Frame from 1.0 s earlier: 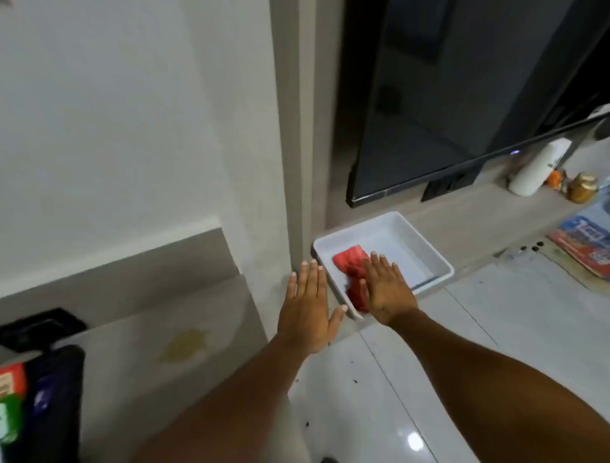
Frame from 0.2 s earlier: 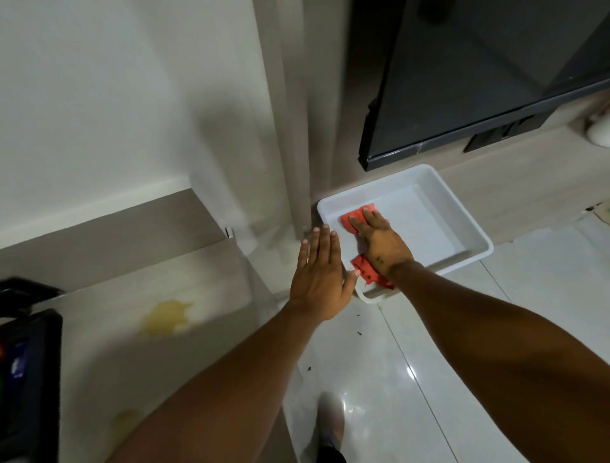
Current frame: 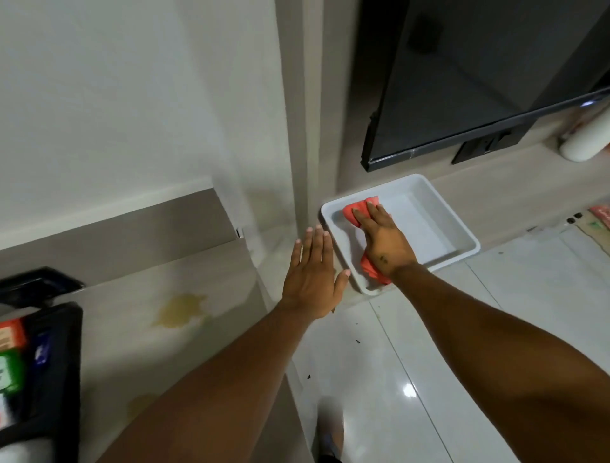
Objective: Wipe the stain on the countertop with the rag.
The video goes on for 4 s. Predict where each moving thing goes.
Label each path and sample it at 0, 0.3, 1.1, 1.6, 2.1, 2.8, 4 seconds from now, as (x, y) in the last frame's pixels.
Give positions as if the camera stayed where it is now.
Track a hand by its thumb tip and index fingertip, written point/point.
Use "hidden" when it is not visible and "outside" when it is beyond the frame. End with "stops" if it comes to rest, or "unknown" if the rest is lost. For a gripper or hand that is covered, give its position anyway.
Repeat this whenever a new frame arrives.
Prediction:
red rag: (370, 239) (316, 289) outside outside (243, 409) (246, 373) (222, 309)
left hand: (346, 269)/(325, 232) (305, 319)/(282, 272) outside outside outside stops
right hand: (355, 251)/(354, 207) (304, 289)/(299, 245) outside outside/(250, 417) (224, 415)/(232, 366) (224, 359)/(230, 329) (201, 302)/(204, 279)

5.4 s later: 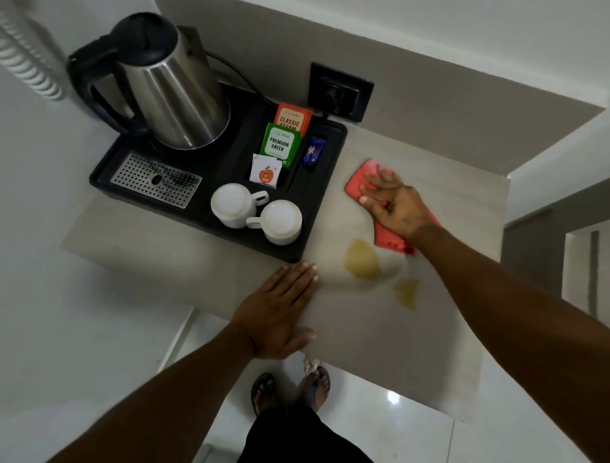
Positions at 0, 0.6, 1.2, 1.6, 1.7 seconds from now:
red rag: (389, 207) (392, 280) (386, 305) (371, 336) (410, 353)
left hand: (314, 329)/(313, 275) (312, 329)/(307, 273) (314, 330)/(302, 270) (310, 346)/(302, 272) (309, 350)/(304, 276)
right hand: (364, 200)/(362, 186) (368, 281)/(361, 267) (361, 303)/(353, 288) (344, 328)/(340, 310) (387, 343)/(382, 321)

